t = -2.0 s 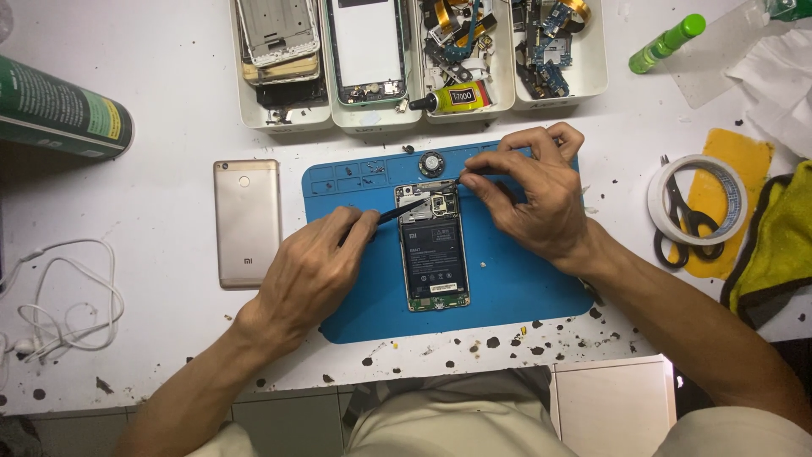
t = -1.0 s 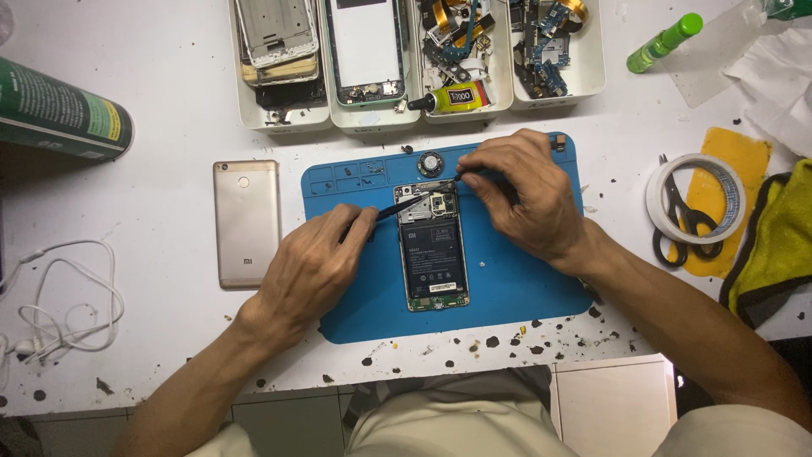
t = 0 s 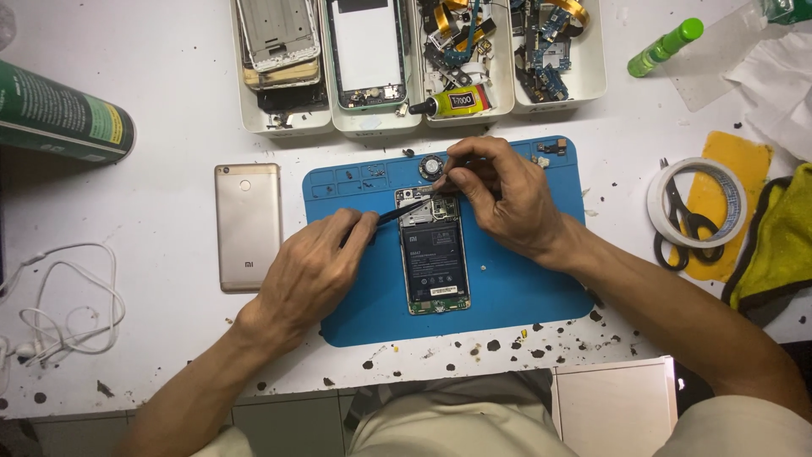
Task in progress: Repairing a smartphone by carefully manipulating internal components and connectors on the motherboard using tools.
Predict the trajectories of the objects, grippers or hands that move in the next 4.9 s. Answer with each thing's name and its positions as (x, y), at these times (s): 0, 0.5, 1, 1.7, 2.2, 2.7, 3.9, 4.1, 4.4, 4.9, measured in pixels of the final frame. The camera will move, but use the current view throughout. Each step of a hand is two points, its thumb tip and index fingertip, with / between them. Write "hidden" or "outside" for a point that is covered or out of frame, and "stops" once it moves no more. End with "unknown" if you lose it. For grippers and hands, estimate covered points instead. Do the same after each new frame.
dark blue tweezers: (387, 217) (386, 218) (387, 218) (386, 217) (386, 219) (387, 221) (365, 250) (352, 258) (384, 261) (389, 261)
small precision screwdriver: (444, 174) (441, 178) (441, 179) (439, 183) (438, 184) (432, 192) (434, 194) stops
left hand: (364, 227)/(369, 226) (367, 230)/(370, 225) (368, 232)/(372, 225) (367, 230)/(369, 228) (368, 232)/(369, 228) (366, 230)/(369, 227) (350, 283)/(360, 271) (355, 296)/(352, 280) (390, 293)/(385, 279) (399, 293)/(389, 274)
right hand: (453, 171)/(448, 150) (452, 172)/(448, 157) (453, 173)/(450, 158) (451, 182)/(446, 166) (449, 184)/(444, 170) (436, 193)/(432, 181) (443, 198)/(426, 180) (444, 196)/(427, 178) (441, 196)/(426, 184) (437, 196)/(428, 183)

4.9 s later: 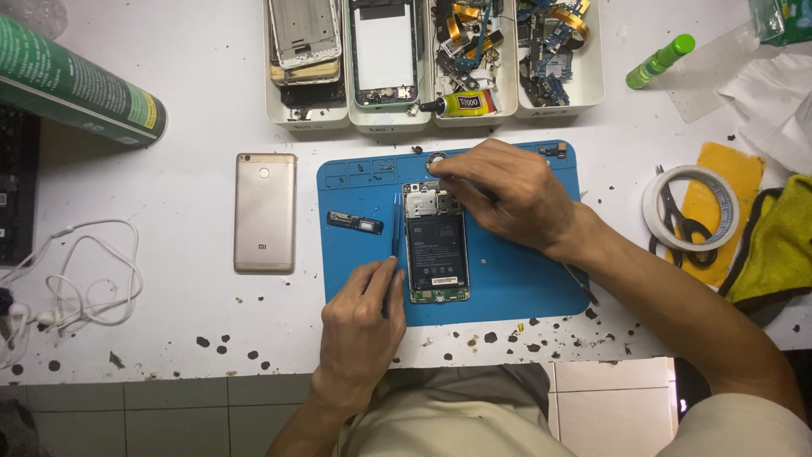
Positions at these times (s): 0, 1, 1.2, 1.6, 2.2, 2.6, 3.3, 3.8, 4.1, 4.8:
left hand: (402, 278)/(394, 259) (248, 96)/(259, 100) (213, 83)/(236, 88) (210, 78)/(233, 86) (210, 80)/(237, 87) (213, 82)/(239, 90) stops

